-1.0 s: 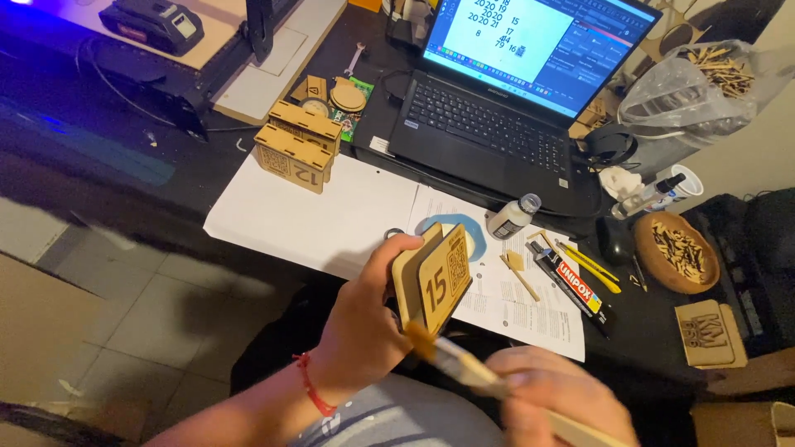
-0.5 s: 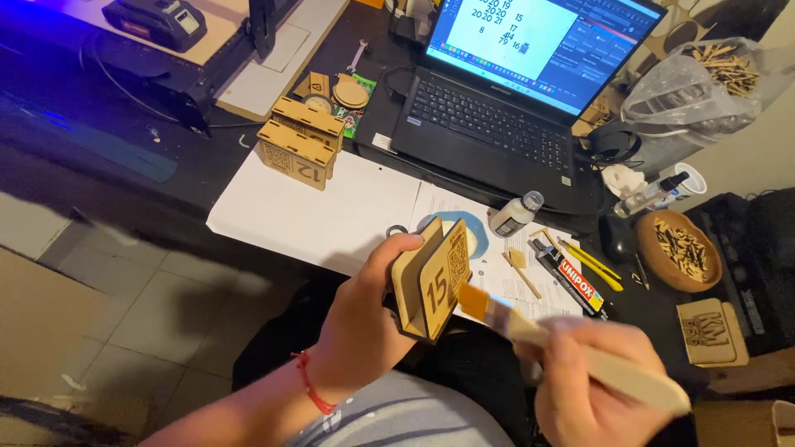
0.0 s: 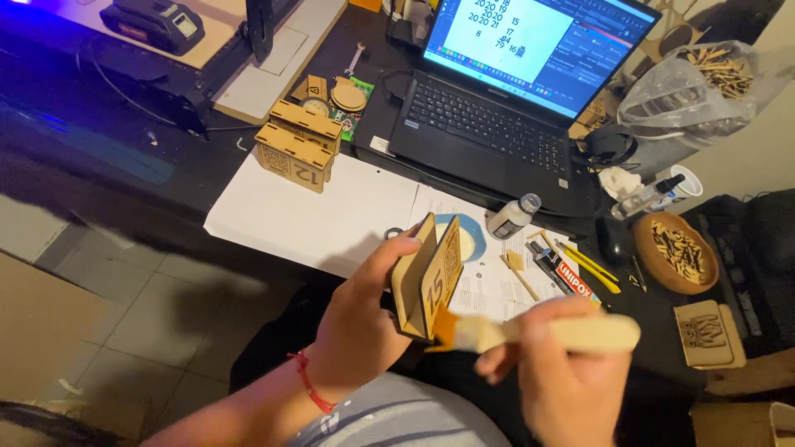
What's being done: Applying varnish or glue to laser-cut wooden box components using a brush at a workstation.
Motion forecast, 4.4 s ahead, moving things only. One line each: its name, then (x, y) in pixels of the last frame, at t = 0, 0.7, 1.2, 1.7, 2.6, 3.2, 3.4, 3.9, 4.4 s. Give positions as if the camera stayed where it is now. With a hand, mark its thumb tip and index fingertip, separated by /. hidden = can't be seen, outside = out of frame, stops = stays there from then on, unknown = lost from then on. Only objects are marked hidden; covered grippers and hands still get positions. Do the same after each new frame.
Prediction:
wooden holder engraved with 15 and a QR code: (427, 279) (430, 283) (435, 287) (439, 298) (444, 309) stops
flat paintbrush with wooden handle: (532, 333) (529, 303) (529, 384) (549, 338) (596, 304) (546, 338) (587, 350) (548, 333) (577, 360)
left hand: (433, 305)/(412, 247) (439, 320)/(417, 246) (440, 325)/(424, 253) (438, 331)/(426, 260) (437, 338)/(430, 264) (445, 337)/(436, 263) stops
right hand: (533, 320)/(528, 325) (535, 282)/(535, 297) (527, 371)/(520, 363) (542, 326)/(532, 321) (585, 293)/(579, 292) (539, 327)/(529, 326) (577, 329)/(572, 323) (537, 333)/(526, 324) (566, 344)/(555, 337)

